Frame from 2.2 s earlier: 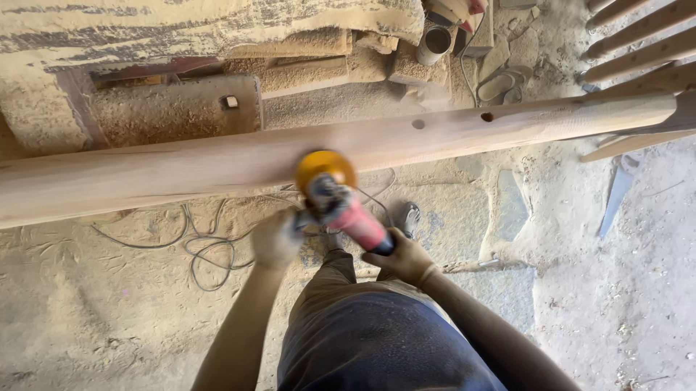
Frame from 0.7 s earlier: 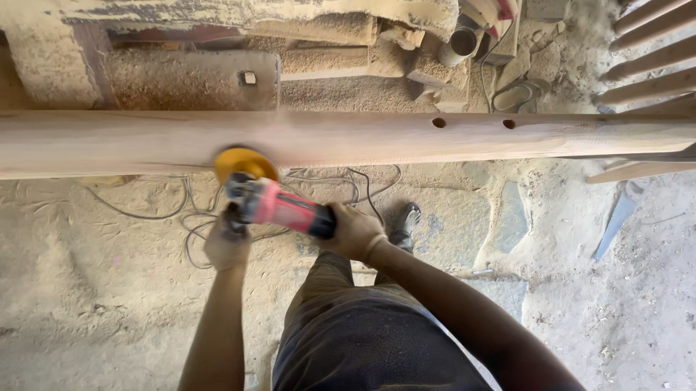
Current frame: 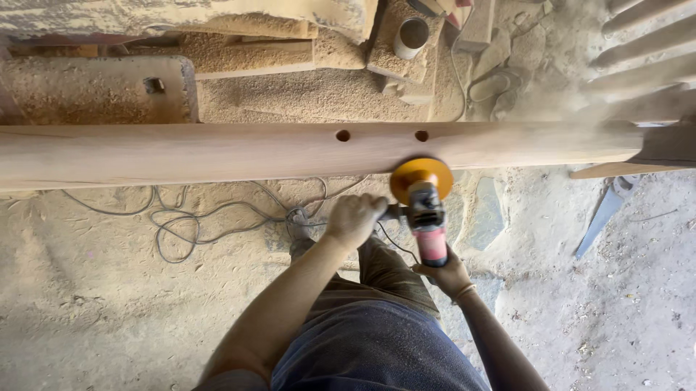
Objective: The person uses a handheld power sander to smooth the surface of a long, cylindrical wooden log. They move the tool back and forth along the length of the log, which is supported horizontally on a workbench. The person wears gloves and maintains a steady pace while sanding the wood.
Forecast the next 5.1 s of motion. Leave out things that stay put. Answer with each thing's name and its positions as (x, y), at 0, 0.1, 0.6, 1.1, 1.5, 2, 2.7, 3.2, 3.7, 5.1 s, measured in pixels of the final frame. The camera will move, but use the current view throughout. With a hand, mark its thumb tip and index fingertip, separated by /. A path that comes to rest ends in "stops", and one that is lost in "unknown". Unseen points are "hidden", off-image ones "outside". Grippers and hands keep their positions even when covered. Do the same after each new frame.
red angle grinder with yellow sanding disc: (425, 211) (452, 210) (392, 181) (432, 183) (550, 180) (427, 148) (531, 177) (422, 175) (501, 226) (506, 213)
left hand: (369, 204)/(373, 202) (401, 199)/(404, 194) (346, 195)/(337, 177) (371, 175)/(376, 164) (495, 144)/(493, 144) (365, 133)/(377, 121) (501, 135)/(505, 117) (380, 164)/(392, 140) (500, 194)/(513, 184) (450, 186)/(461, 179)
right hand: (415, 268)/(427, 252) (431, 268)/(441, 256) (409, 252)/(422, 235) (450, 229)/(448, 227) (561, 214)/(535, 228) (436, 197)/(436, 190) (517, 219)/(498, 214) (397, 234)/(418, 218) (459, 247)/(448, 242) (510, 256)/(509, 248)

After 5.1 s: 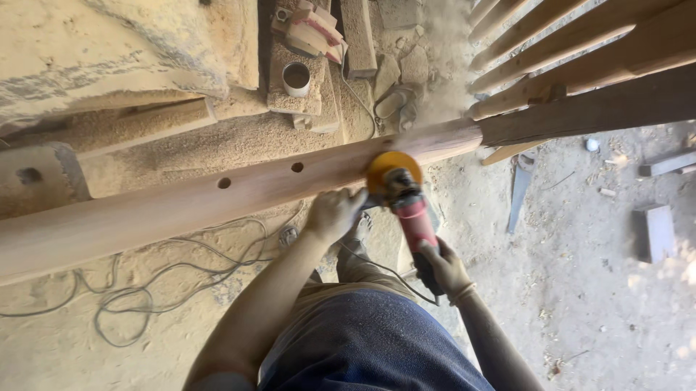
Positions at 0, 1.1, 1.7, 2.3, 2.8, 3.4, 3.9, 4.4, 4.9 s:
red angle grinder with yellow sanding disc: (409, 206) (443, 184) (272, 184) (409, 154) (179, 210) (434, 169) (329, 190) (279, 198) (436, 184)
left hand: (355, 195)/(362, 187) (387, 175)/(388, 172) (216, 202)/(218, 184) (345, 153)/(347, 148) (110, 244)/(109, 239) (381, 161)/(374, 161) (277, 206)/(279, 197) (236, 218)/(227, 211) (387, 165)/(385, 174)
right hand: (422, 245)/(424, 238) (470, 213)/(456, 226) (303, 209)/(299, 211) (445, 174)/(425, 192) (217, 233)/(209, 231) (474, 203)/(453, 212) (375, 223)/(363, 221) (326, 234)/(316, 211) (463, 222)/(440, 228)

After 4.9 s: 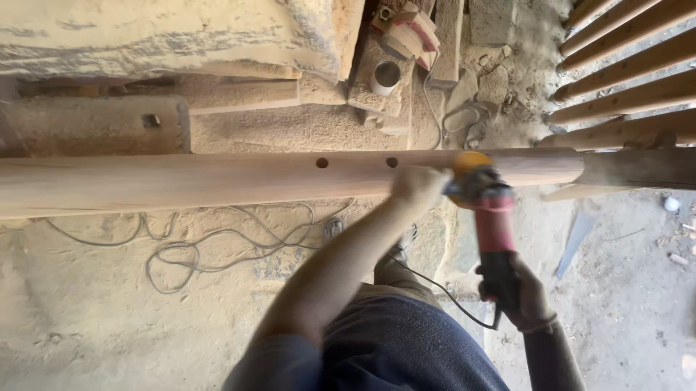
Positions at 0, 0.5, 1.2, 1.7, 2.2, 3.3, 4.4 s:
red angle grinder with yellow sanding disc: (489, 209) (178, 227) (423, 239) (356, 213) (440, 227) (301, 197) (305, 164)
left hand: (439, 179)/(434, 188) (142, 256)/(127, 256) (389, 208)/(396, 200) (308, 221)/(332, 198) (428, 204)/(448, 200) (247, 207)/(252, 191) (247, 176)/(242, 164)
right hand: (514, 255)/(485, 255) (228, 278)/(234, 237) (390, 277)/(400, 266) (342, 260)/(359, 239) (395, 242)/(394, 238) (316, 247)/(332, 233) (313, 223)/(337, 177)

